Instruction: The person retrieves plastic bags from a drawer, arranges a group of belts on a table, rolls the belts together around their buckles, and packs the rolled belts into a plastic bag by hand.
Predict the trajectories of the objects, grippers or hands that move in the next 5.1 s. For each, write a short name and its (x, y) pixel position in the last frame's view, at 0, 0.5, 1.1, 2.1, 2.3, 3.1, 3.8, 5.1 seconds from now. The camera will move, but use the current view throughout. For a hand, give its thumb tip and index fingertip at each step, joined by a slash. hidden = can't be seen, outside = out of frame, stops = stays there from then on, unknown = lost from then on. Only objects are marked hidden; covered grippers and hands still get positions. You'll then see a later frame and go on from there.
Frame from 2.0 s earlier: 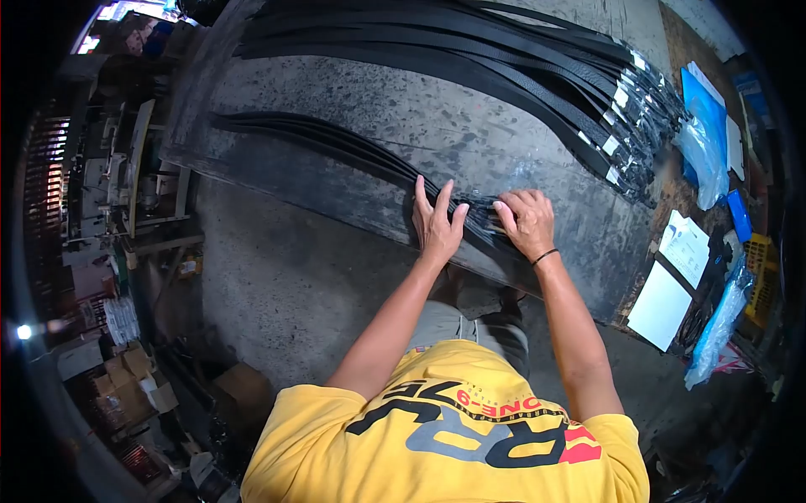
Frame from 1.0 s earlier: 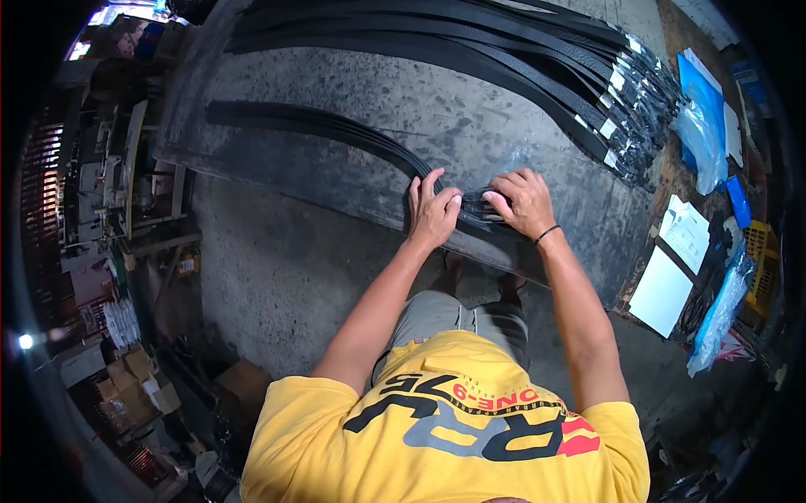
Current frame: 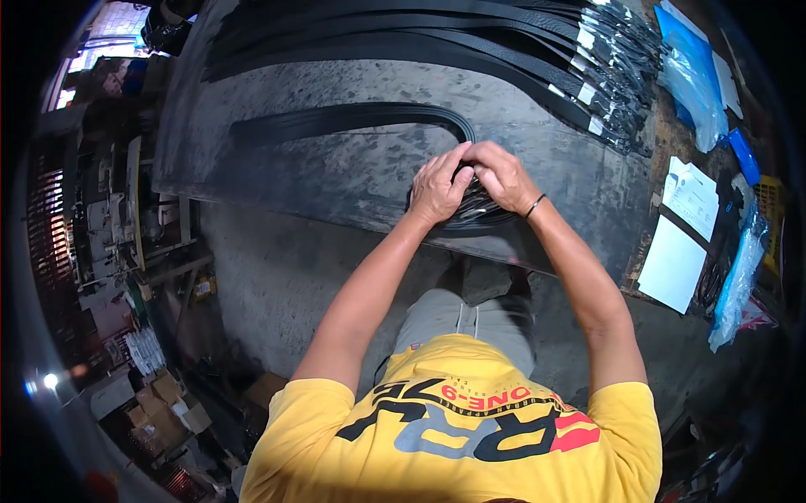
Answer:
small bundle of black belts with buckles: (435, 157) (463, 173) (416, 184) (426, 189) (424, 188) (426, 188) (428, 188) (378, 198)
left hand: (471, 168)/(470, 153) (468, 172)/(473, 157) (418, 171)/(407, 148) (410, 185)/(403, 169) (409, 186)/(402, 170) (409, 187)/(402, 170) (409, 186)/(401, 171) (358, 172)/(354, 169)
right hand: (478, 174)/(469, 163) (517, 214)/(532, 206) (420, 152)/(419, 138) (505, 207)/(516, 186) (506, 206)/(515, 186) (513, 211)/(516, 189) (512, 211)/(515, 188) (390, 148)/(391, 141)

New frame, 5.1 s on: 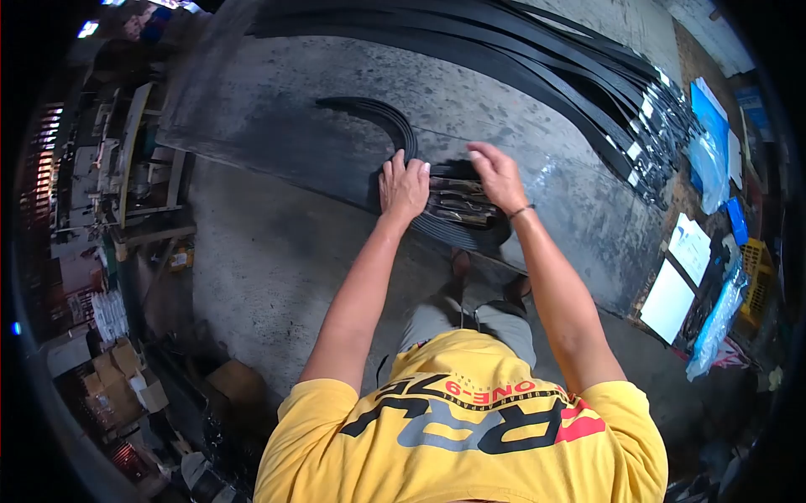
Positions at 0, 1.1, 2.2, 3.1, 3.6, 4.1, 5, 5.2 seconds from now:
small bundle of black belts with buckles: (443, 199) (471, 205) (536, 238) (583, 235) (580, 232) (577, 232) (600, 188) (568, 133)
left hand: (427, 168)/(419, 164) (491, 166)/(489, 163) (513, 229)/(508, 209) (570, 198)/(549, 180) (559, 193)/(543, 181) (551, 203)/(543, 197) (614, 123)/(605, 124) outside
right hand: (475, 154)/(471, 147) (495, 221)/(510, 196) (561, 273)/(584, 236) (602, 278)/(629, 248) (607, 289)/(625, 267) (604, 287)/(606, 281) (576, 284)/(577, 272) (571, 283)/(576, 270)

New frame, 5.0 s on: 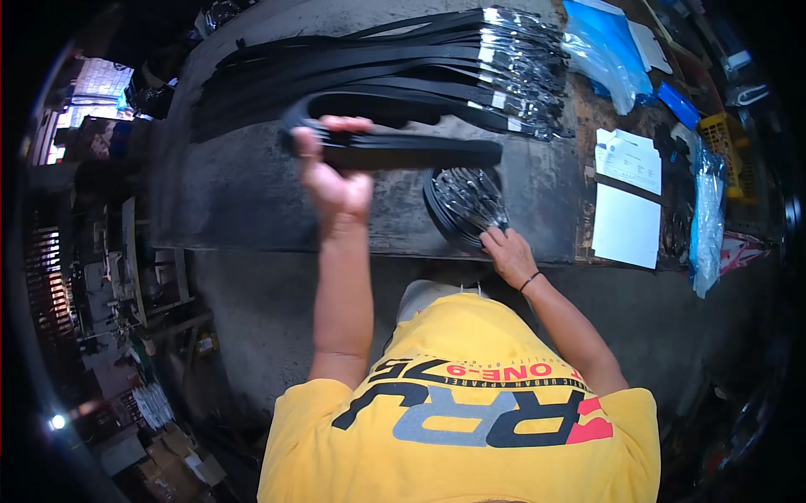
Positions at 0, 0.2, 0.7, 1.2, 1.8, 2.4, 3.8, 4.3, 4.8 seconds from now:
small bundle of black belts with buckles: (416, 157) (312, 139) (336, 204) (320, 170) (265, 193) (267, 190) (279, 185) (465, 325) (465, 325)
left hand: (296, 132)/(324, 126) (167, 140)/(176, 137) (295, 140)/(272, 126) (355, 181)/(344, 166) (259, 197)/(250, 183) (225, 208)/(218, 197) (263, 198)/(251, 164) (375, 223)/(381, 178) (424, 318)/(443, 297)
right hand: (489, 249)/(484, 238) (486, 250)/(483, 236) (457, 240)/(455, 226) (459, 233)/(459, 222) (471, 235)/(471, 219) (465, 237)/(468, 222) (409, 206)/(412, 194) (431, 292)/(446, 281) (454, 384)/(460, 382)

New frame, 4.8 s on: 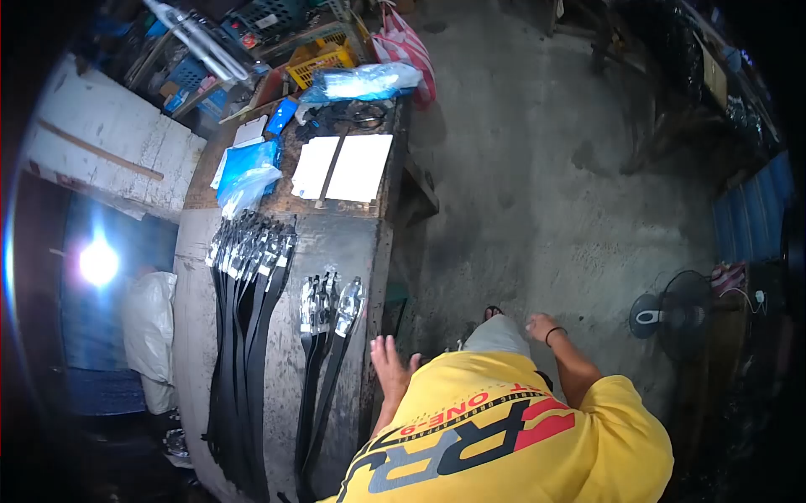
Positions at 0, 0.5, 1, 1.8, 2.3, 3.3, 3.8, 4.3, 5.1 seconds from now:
left hand: (416, 356)/(390, 338) (429, 336)/(417, 331) (483, 239)/(472, 235) (526, 250)/(520, 255) (520, 261)/(523, 264) (492, 304)/(490, 307) (501, 298)/(502, 304) (430, 330)/(431, 333) (332, 360)/(332, 359)
right hand: (526, 327)/(529, 320) (554, 324)/(556, 321) (580, 299)/(583, 299) (621, 243)/(619, 244) (584, 234)/(584, 239) (553, 222)/(553, 217) (514, 200)/(514, 199) (503, 194)/(502, 192) (510, 197)/(511, 194)

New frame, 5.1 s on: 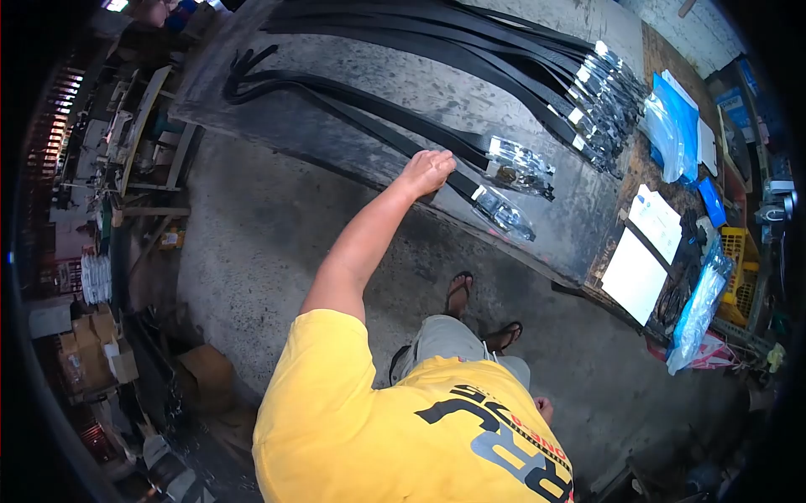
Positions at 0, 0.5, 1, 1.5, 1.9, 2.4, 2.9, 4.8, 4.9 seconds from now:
left hand: (446, 169)/(447, 168) (459, 172)/(458, 170) (384, 268)/(386, 261) (421, 301)/(418, 302) (434, 282)/(431, 283) (514, 302)/(513, 291) (523, 264)/(528, 255) unknown
right hand: (532, 400)/(534, 400) (531, 398)/(532, 396) (533, 396)/(535, 393) (518, 384)/(531, 375) (536, 396)/(540, 388) (547, 421)/(549, 418) (558, 366)/(560, 363) unknown

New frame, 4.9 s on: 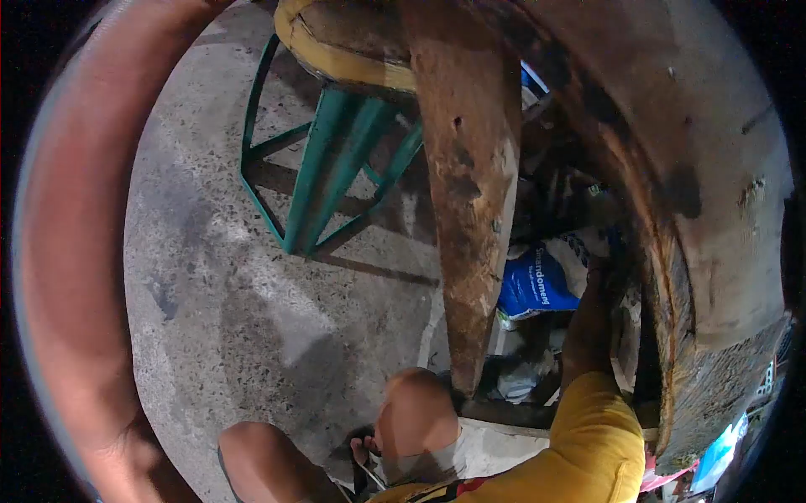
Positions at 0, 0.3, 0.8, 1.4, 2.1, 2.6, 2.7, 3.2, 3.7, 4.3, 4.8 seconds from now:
clear plastic bag with marker writing: hidden hidden hidden (538, 202) (559, 500) hidden hidden hidden hidden hidden hidden
crumpled white cloth: hidden hidden hidden hidden outside hidden hidden hidden hidden (742, 206) hidden

